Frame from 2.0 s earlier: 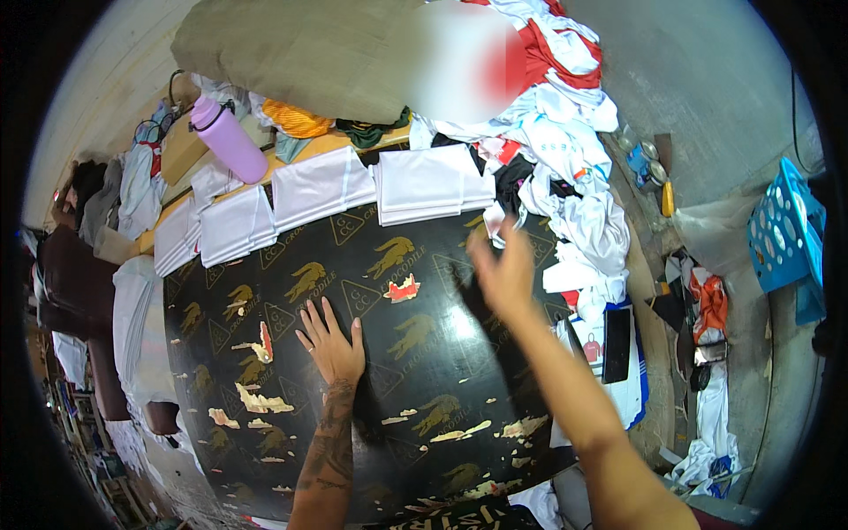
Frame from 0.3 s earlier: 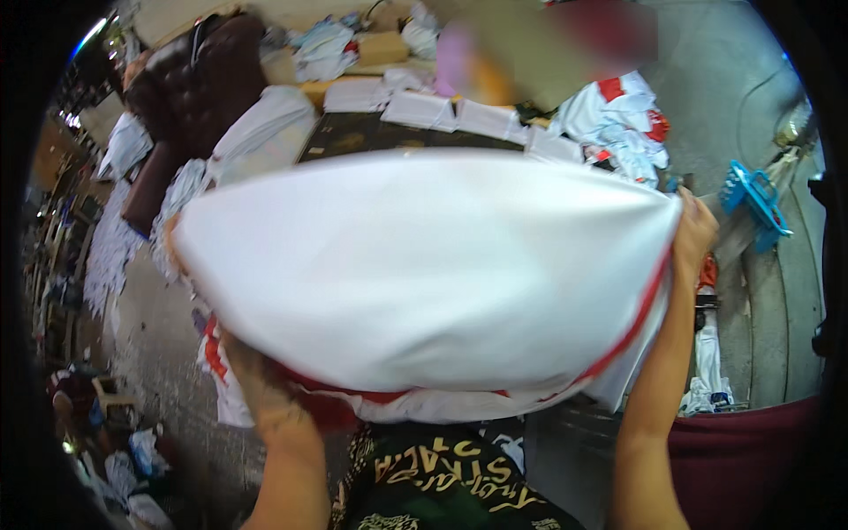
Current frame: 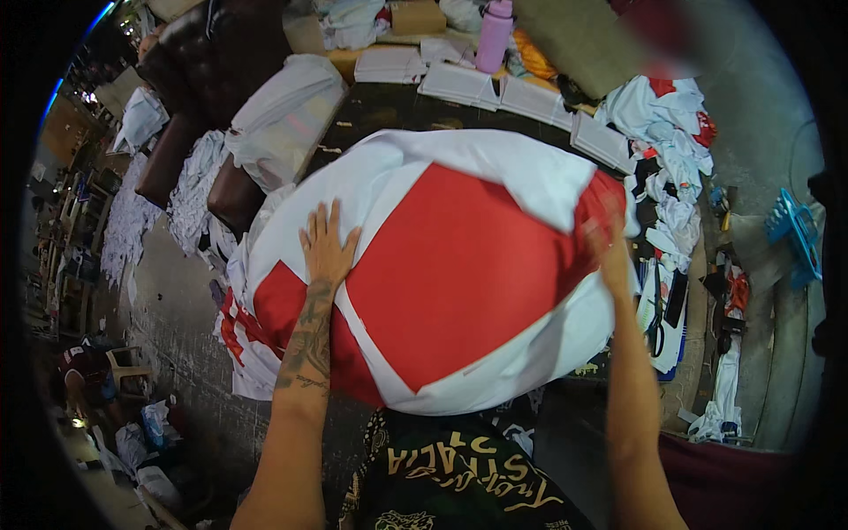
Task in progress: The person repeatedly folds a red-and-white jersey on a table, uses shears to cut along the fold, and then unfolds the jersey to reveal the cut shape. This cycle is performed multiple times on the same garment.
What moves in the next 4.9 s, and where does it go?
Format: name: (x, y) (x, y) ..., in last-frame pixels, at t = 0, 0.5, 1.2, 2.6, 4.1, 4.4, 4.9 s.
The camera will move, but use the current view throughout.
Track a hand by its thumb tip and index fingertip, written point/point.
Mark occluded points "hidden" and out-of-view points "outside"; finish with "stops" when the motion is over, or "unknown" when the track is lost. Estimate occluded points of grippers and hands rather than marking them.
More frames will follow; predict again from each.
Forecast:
large black shears: (656, 318) (656, 318) (656, 328) (509, 347) (362, 169) (528, 247) (662, 310)
red-and-white jersey fabric piece: (457, 272) (447, 267) (507, 203) (501, 229) (484, 191) (484, 191) (554, 288)
red-and-white jersey fabric piece: (278, 311) (310, 293) (353, 269) (361, 279) (345, 293) (337, 306) (418, 273)
left hand: (341, 224)/(315, 200) (329, 216)/(305, 193) (431, 290)/(404, 255) (507, 387)/(507, 379) (370, 250)/(346, 233) (365, 262)/(354, 257) (515, 339)/(519, 329)
right hand: (587, 232)/(605, 203) (491, 341)/(519, 309) (633, 348)/(657, 337) (518, 385)/(531, 389) (358, 195)/(384, 211) (517, 273)/(539, 284) (621, 346)/(641, 333)

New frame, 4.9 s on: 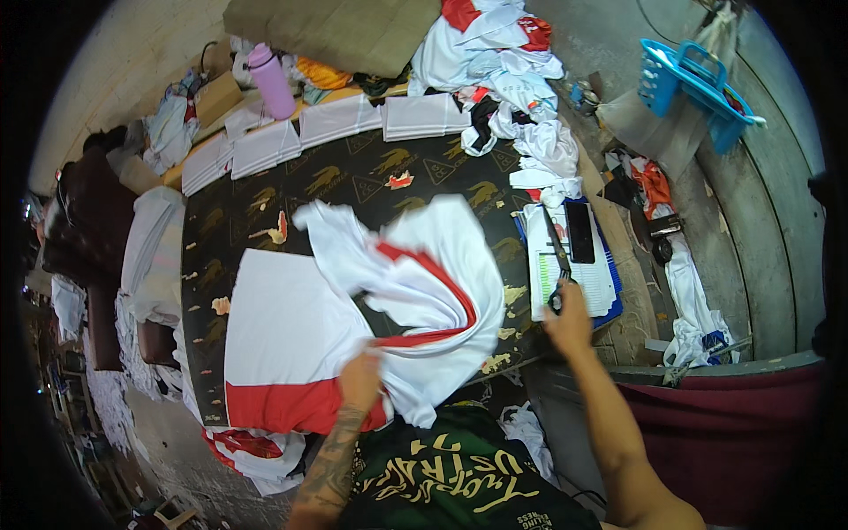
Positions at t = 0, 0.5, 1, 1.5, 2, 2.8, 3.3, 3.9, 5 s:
red-and-white jersey fabric piece: (431, 294) (536, 131) (524, 129) stops
red-and-white jersey fabric piece: (292, 351) (316, 399) (315, 338) (340, 321) (320, 295) (336, 326) (320, 310) (339, 289) (337, 285)
left hand: (413, 364)/(413, 351) (306, 402)/(312, 392) (245, 306)/(223, 282) (282, 340)/(260, 317) (238, 231)/(230, 210) (273, 453)/(278, 443) (199, 305)/(202, 304) (235, 239)/(226, 243) (274, 355)/(240, 346)
right hand: (536, 314)/(554, 288) (446, 233)/(456, 189) (414, 330)/(420, 327) (428, 314)/(436, 285) (373, 182)/(370, 154) (481, 422)/(484, 414) (469, 284)/(479, 284) (458, 220)/(470, 233) (431, 288)/(434, 275)

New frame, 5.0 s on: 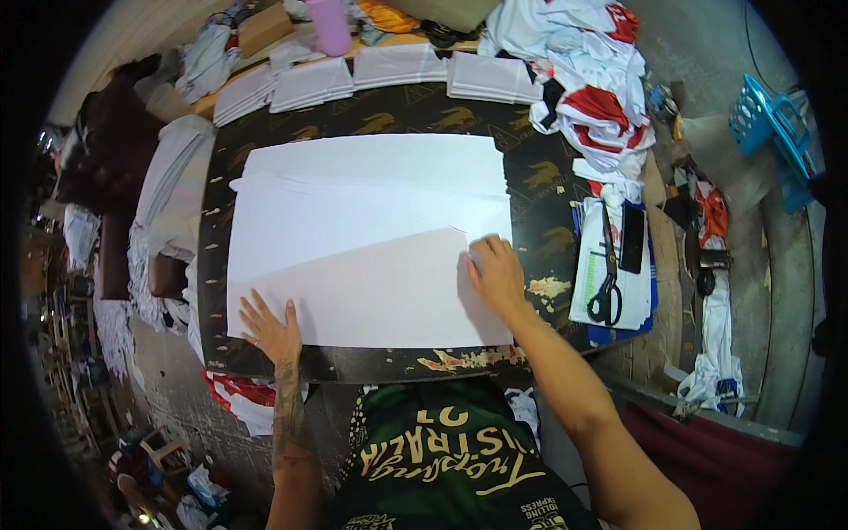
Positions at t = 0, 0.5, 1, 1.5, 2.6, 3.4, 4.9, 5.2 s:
red-and-white jersey fabric piece: (599, 119) (599, 119) (599, 119) (599, 119) (648, 87) (362, 411) (381, 280) (373, 286)
left hand: (292, 306)/(256, 292) (315, 309)/(285, 293) (260, 211)/(249, 196) (248, 342)/(233, 338) (453, 217)/(422, 137) (289, 409)/(274, 384) (237, 160)/(234, 161) (247, 173)/(245, 166)
right hand: (474, 263)/(480, 250) (489, 161)/(488, 148) (481, 205)/(484, 176) (455, 320)/(456, 283) (757, 84)/(770, 103) (447, 430)/(454, 416) (512, 123)/(528, 131) (495, 152)/(502, 137)

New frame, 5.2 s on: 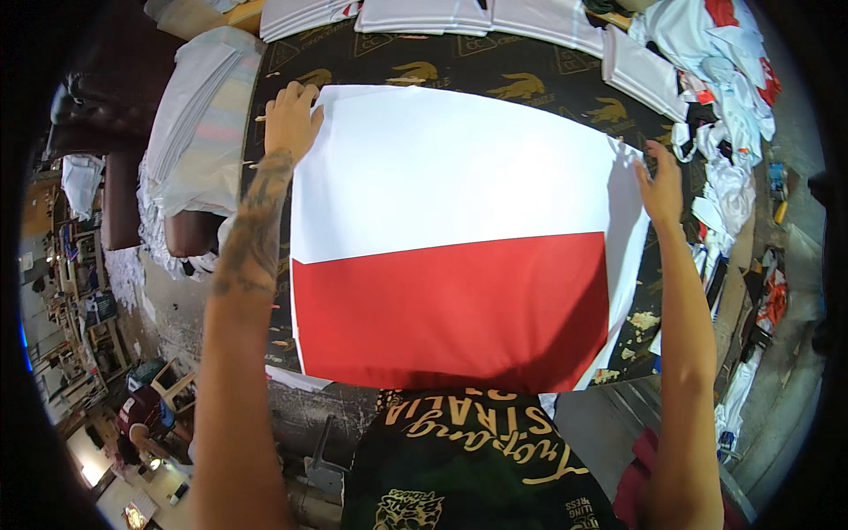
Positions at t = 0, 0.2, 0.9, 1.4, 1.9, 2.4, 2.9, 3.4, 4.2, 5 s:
red-and-white jersey fabric piece: (453, 258) (460, 252) (461, 232) (476, 296) (479, 265) (472, 234) (484, 233) (487, 236) (466, 238) (477, 231)
left hand: (313, 110)/(310, 100) (335, 287)/(326, 273) (330, 350)/(353, 348) (324, 385)/(316, 374) (295, 204)/(294, 210) (343, 114)/(327, 114) (440, 162)/(433, 135) (555, 264)/(561, 225) (283, 303)/(274, 300) (351, 287)/(329, 273)
right hand: (638, 167)/(648, 152) (601, 323)/(614, 295) (540, 372)/(557, 354) (538, 419)/(540, 410) (659, 339)/(662, 338) (641, 201)/(641, 219) (628, 240)/(632, 250) (597, 338)/(600, 353) (641, 342)/(642, 346) (605, 352)/(605, 346)

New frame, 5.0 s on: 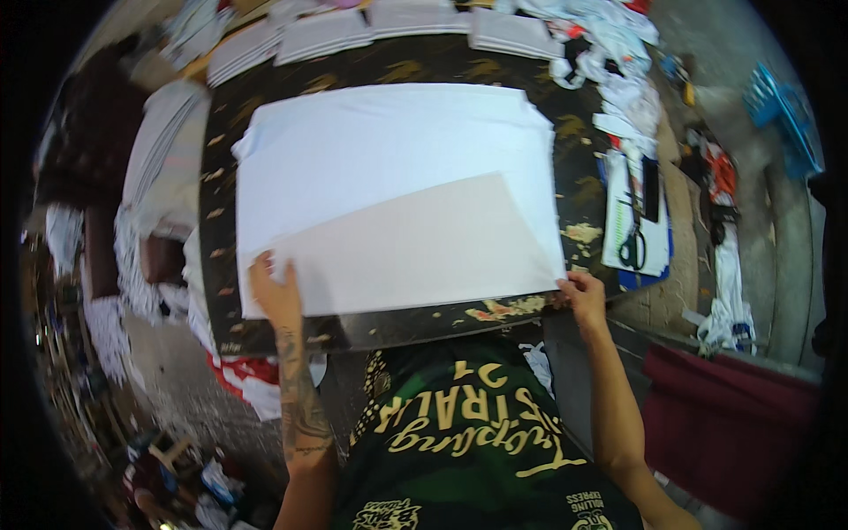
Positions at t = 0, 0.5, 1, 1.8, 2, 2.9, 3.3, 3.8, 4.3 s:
large black shears: (633, 225) (633, 225) (633, 225) (633, 225) (633, 225) (633, 225) (632, 223) (616, 357) (539, 326)
left hand: (293, 264)/(272, 253) (507, 150)/(512, 150) (521, 219)/(519, 200) (299, 314)/(272, 303) (253, 321)/(248, 322) (288, 275)/(256, 255) (395, 236)/(386, 205) (512, 267)/(510, 255) (516, 293)/(515, 286)
right hand: (558, 282)/(558, 278) (545, 300)/(550, 298) (549, 269)/(556, 283) (567, 276)/(574, 287) (521, 284)/(529, 294) (571, 240)/(580, 246) (623, 254)/(638, 238) (593, 370)/(601, 366) (518, 369)/(523, 358)

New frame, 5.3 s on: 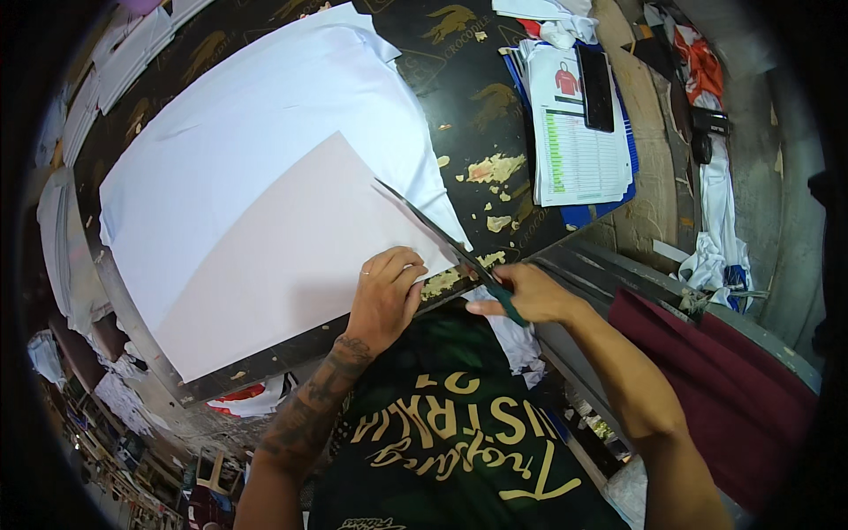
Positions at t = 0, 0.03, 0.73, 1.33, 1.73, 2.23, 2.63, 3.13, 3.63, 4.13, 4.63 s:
large black shears: (460, 252) (456, 248) (391, 203) (403, 100) (392, 101) (326, 145) (279, 180) (235, 219) (197, 271) (286, 111) (558, 85)
red-and-white jersey fabric piece: (272, 192) (271, 194) (273, 195) (274, 194) (283, 202) (273, 209) (268, 213) (278, 214) (294, 202) (280, 229) (280, 229)
left hand: (418, 285)/(422, 272) (419, 285)/(422, 272) (423, 298)/(422, 280) (384, 209)/(363, 177) (386, 206)/(366, 177) (404, 204)/(377, 172) (402, 196)/(380, 169) (408, 193)/(380, 166) (413, 187)/(393, 160) (183, 247)/(150, 270) (539, 292)/(537, 255)
right hand: (474, 311)/(514, 302) (471, 308)/(512, 299) (389, 262)/(416, 270) (460, 108)/(464, 81) (445, 108)/(451, 68) (378, 154)/(392, 102) (308, 195)/(324, 136) (260, 237)/(259, 186) (217, 295)/(216, 248) (288, 165)/(333, 146) (605, 129)/(606, 119)

